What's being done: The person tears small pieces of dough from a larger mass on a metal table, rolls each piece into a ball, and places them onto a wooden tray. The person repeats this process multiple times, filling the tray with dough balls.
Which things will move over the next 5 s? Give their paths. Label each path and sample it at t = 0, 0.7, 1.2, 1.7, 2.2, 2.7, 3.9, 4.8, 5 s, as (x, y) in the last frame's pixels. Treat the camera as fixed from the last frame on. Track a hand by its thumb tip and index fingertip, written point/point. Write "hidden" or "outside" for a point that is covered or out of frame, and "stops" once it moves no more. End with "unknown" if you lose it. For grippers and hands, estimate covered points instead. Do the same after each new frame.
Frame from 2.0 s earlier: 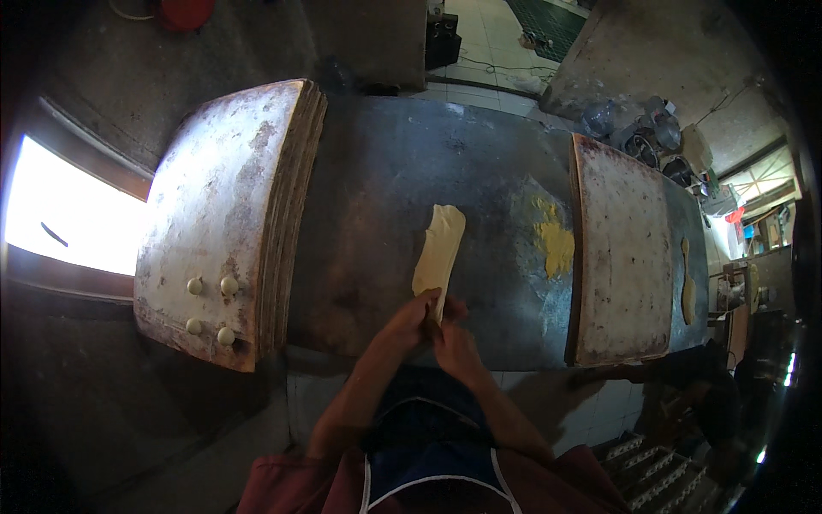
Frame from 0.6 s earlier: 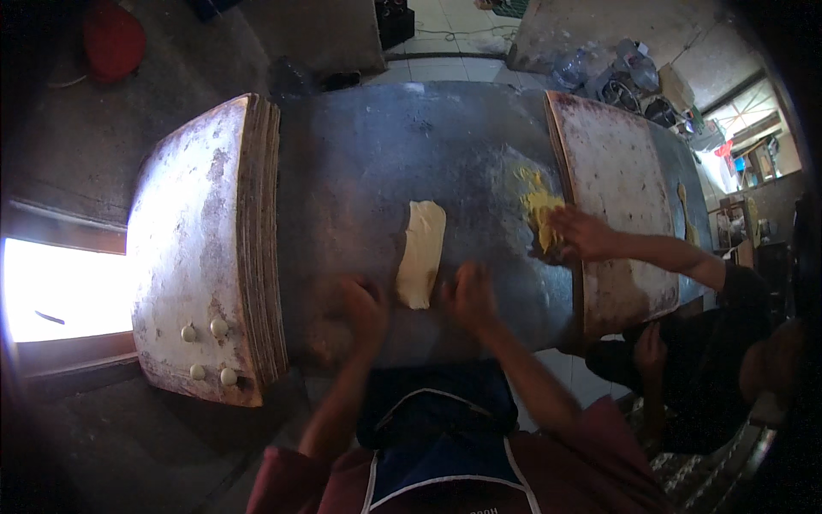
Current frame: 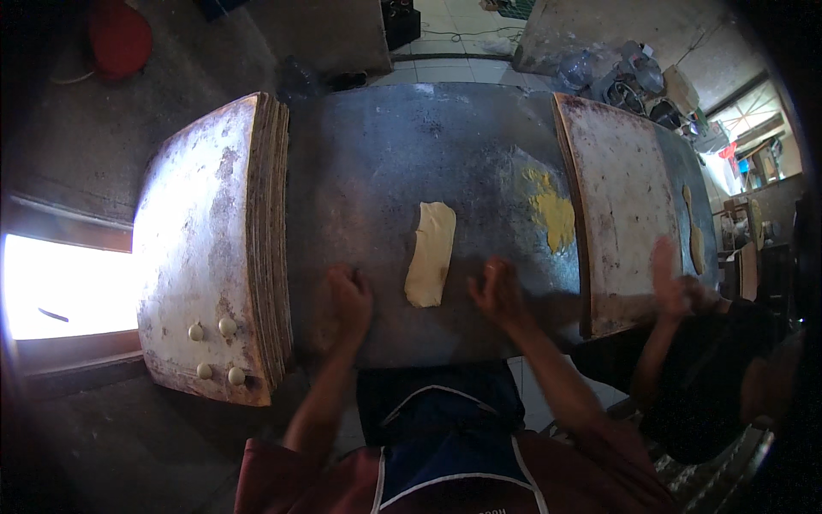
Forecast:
small dough ball: (348, 290) (356, 334) (182, 367) stops
small dough ball: hidden (509, 316) (160, 330) (174, 329) stops
small dough ball: hidden hidden hidden hidden hidden hidden (376, 304) (370, 320) (289, 359)
small dough ball: hidden hidden hidden hidden hidden (388, 284) (505, 301) (532, 316) (515, 323)
left hand: (372, 295)/(362, 292) (363, 349)/(366, 335) (190, 369)/(153, 361) (410, 313)/(401, 289) (425, 306)/(433, 308) (435, 316)/(433, 314) (386, 302)/(378, 304) (376, 337)/(378, 320) (298, 369)/(288, 356)
right hand: (472, 303)/(479, 291) (499, 321)/(500, 305) (156, 346)/(126, 305) (459, 331)/(469, 314) (426, 314)/(432, 310) (386, 294)/(384, 299) (477, 304)/(484, 296) (510, 324)/(515, 318) (488, 321)/(488, 310)

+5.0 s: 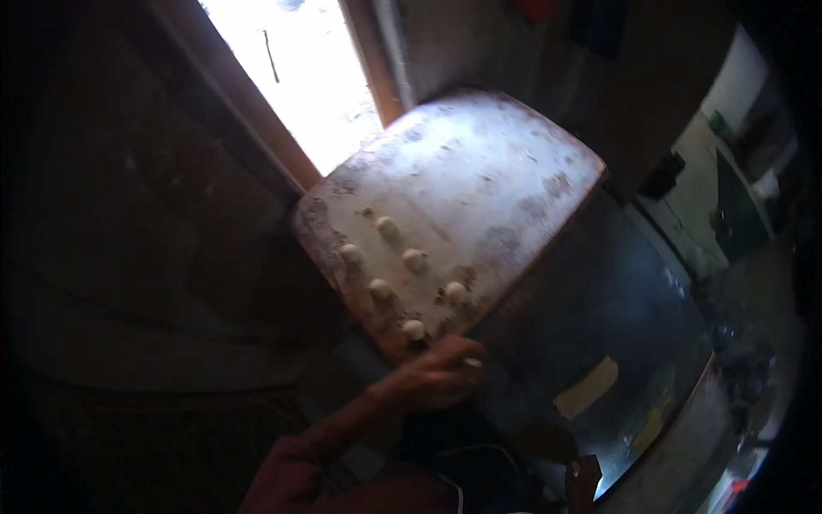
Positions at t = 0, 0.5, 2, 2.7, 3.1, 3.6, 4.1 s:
small dough ball: (471, 364) (328, 225) stops
small dough ball: (577, 469) (365, 199) stops
small dough ball: hidden hidden hidden (525, 351) (510, 400) (507, 356) (502, 385)
small dough ball: hidden hidden (550, 440) (578, 424) (549, 444) (586, 438) (563, 460)
left hand: (464, 375)/(478, 363) (343, 240)/(319, 201) (555, 409)/(554, 420) (526, 368)/(525, 356) (529, 381)/(523, 371) (519, 373)/(517, 364) (505, 389)/(512, 379)
right hand: (565, 454)/(573, 447) (361, 223)/(382, 169) (554, 447)/(549, 437) (567, 428)/(579, 429) (560, 434)/(571, 433) (564, 432)/(575, 432) (562, 450)/(568, 448)

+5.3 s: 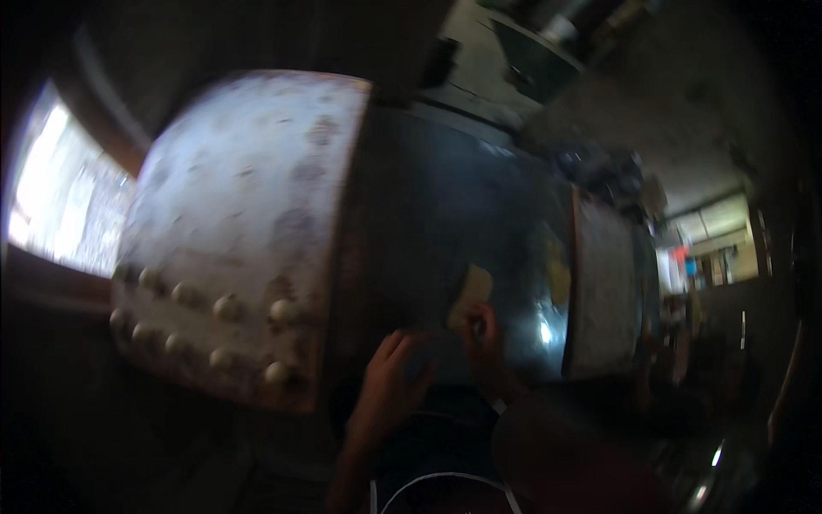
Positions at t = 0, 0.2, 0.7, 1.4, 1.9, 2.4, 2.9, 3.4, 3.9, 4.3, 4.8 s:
flat strip of dough: (471, 294) (471, 294) (477, 300) (481, 304) (481, 304) (481, 304) (481, 304) (481, 304) (481, 304) (478, 304) (472, 312)
small dough ball: hidden hidden hidden hidden (408, 333) (399, 304) (388, 342) (395, 326) (301, 249) stops
small dough ball: hidden hidden hidden hidden (492, 364) (487, 317) (502, 357) (524, 350) (311, 185) stops
left hand: (403, 360)/(388, 328) (461, 328)/(464, 305) (459, 318)/(465, 331) (450, 373)/(450, 366) (417, 310)/(406, 301) (414, 314)/(403, 311) (405, 323)/(399, 320) (400, 341)/(404, 329) (328, 288)/(291, 246) (466, 336)/(469, 318) (463, 324)/(469, 336)
right hand: (442, 323)/(450, 302) (482, 361)/(476, 354) (460, 349)/(459, 341) (446, 340)/(441, 319) (483, 341)/(489, 335) (492, 333)/(497, 324) (494, 341)/(500, 339) (512, 344)/(513, 336) (337, 204)/(356, 148) (491, 345)/(480, 345) (472, 359)/(471, 356)

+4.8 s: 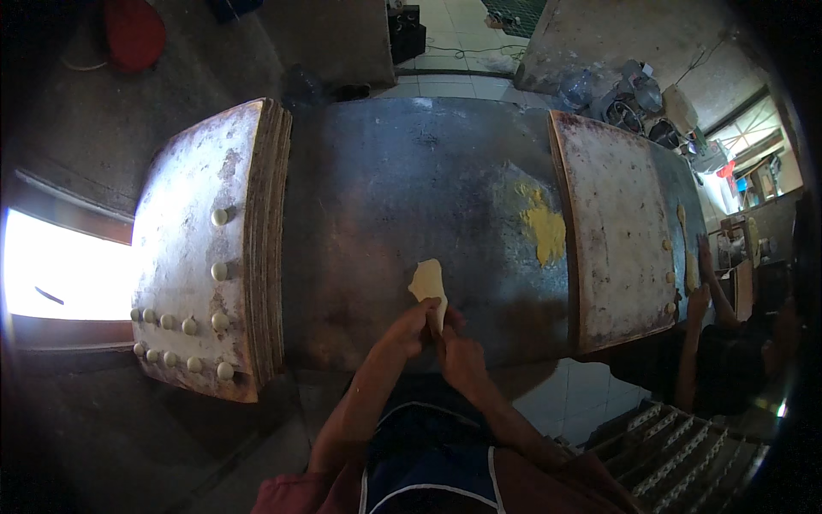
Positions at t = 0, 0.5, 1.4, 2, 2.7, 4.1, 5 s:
small dough ball: hidden hidden (347, 294) (341, 321) (384, 353) (358, 325) (186, 274)
small dough ball: hidden (379, 302) (497, 293) (516, 312) (416, 357) (498, 313) (186, 231)
left hand: (427, 305)/(440, 316) (431, 349)/(429, 347) (369, 299)/(359, 298) (369, 322)/(360, 316) (392, 355)/(389, 349) (365, 319)/(362, 313) (196, 294)/(158, 274)
right hand: (436, 343)/(440, 339) (373, 305)/(372, 302) (471, 304)/(478, 300) (479, 315)/(486, 305) (417, 371)/(415, 363) (493, 313)/(500, 304) (199, 243)/(183, 198)

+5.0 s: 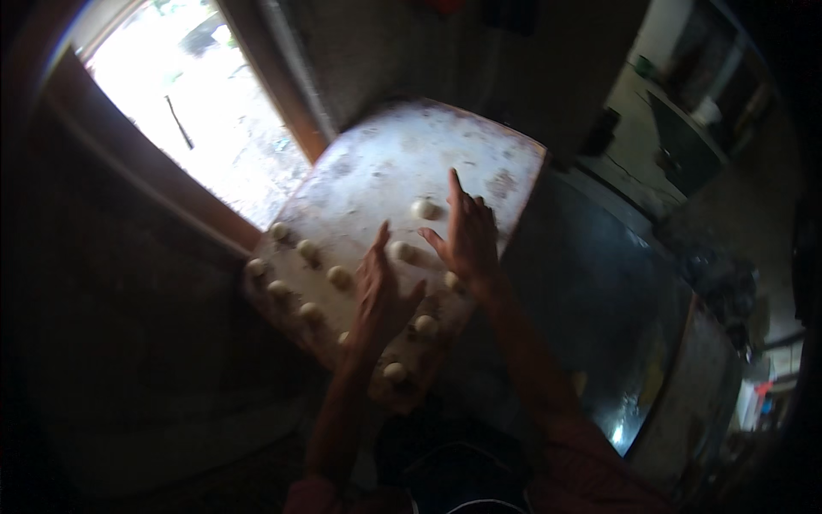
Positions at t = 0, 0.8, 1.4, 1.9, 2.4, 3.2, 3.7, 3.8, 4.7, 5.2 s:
flat strip of dough: (579, 383) (572, 420) (582, 354) (588, 355) (579, 367) stops
small dough ball: hidden hidden hidden hidden (493, 387) (508, 357) (485, 390) (479, 369) (529, 389) (494, 363)
small dough ball: hidden hidden hidden (539, 344) (567, 433) (591, 398) (562, 439) (596, 421) (562, 443) (589, 418)
left hand: (408, 279)/(384, 231) (563, 451)/(581, 444) (567, 360)/(571, 372) (561, 395)/(558, 398) (514, 377)/(512, 363) (521, 370)/(512, 366) (503, 377)/(500, 370) (494, 376)/(492, 368) (531, 389)/(546, 372) (513, 374)/(507, 367)
right hand: (439, 233)/(461, 183) (567, 397)/(574, 381) (570, 396)/(566, 394) (546, 345)/(544, 330) (575, 417)/(592, 400) (576, 403)/(582, 400) (571, 417)/(580, 413) (578, 415)/(586, 412) (565, 441)/(574, 435) (569, 412)/(577, 412)

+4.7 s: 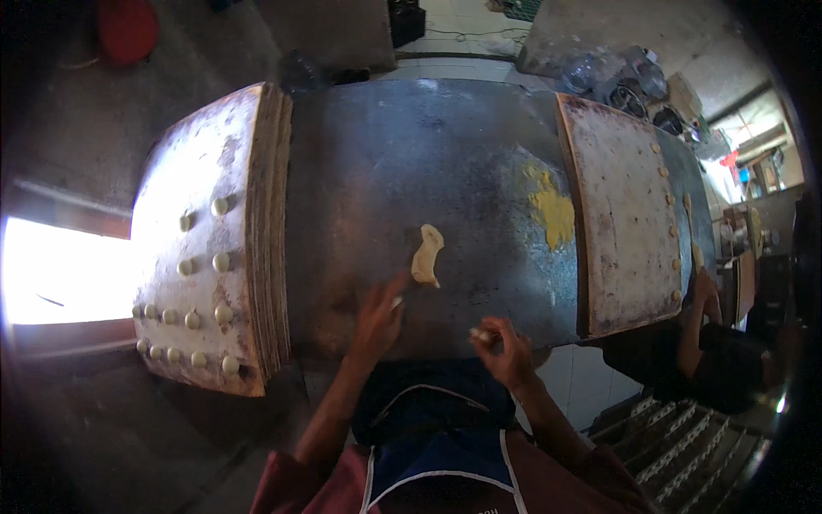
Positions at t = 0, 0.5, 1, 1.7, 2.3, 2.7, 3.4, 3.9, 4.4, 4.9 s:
small dough ball: (396, 302) (350, 297) (380, 323) (262, 317) (162, 272) (162, 272) (377, 330) (465, 319) (502, 276) (513, 308)
small dough ball: (482, 335) (510, 289) (492, 320) (528, 306) (166, 232) stops
left hand: (397, 302)/(399, 276) (378, 295)/(366, 292) (379, 305)/(372, 299) (271, 333)/(262, 314) (178, 290)/(137, 276) (177, 298)/(160, 288) (356, 343)/(359, 334) (424, 256)/(424, 251) (414, 252)/(402, 237) (414, 250)/(404, 238)
right hand: (472, 336)/(480, 325) (473, 297)/(483, 292) (487, 298)/(494, 292) (496, 305)/(497, 292) (186, 232)/(169, 188) (476, 287)/(485, 267) (382, 333)/(374, 315) (453, 310)/(464, 300) (475, 305)/(485, 296) (497, 312)/(507, 306)

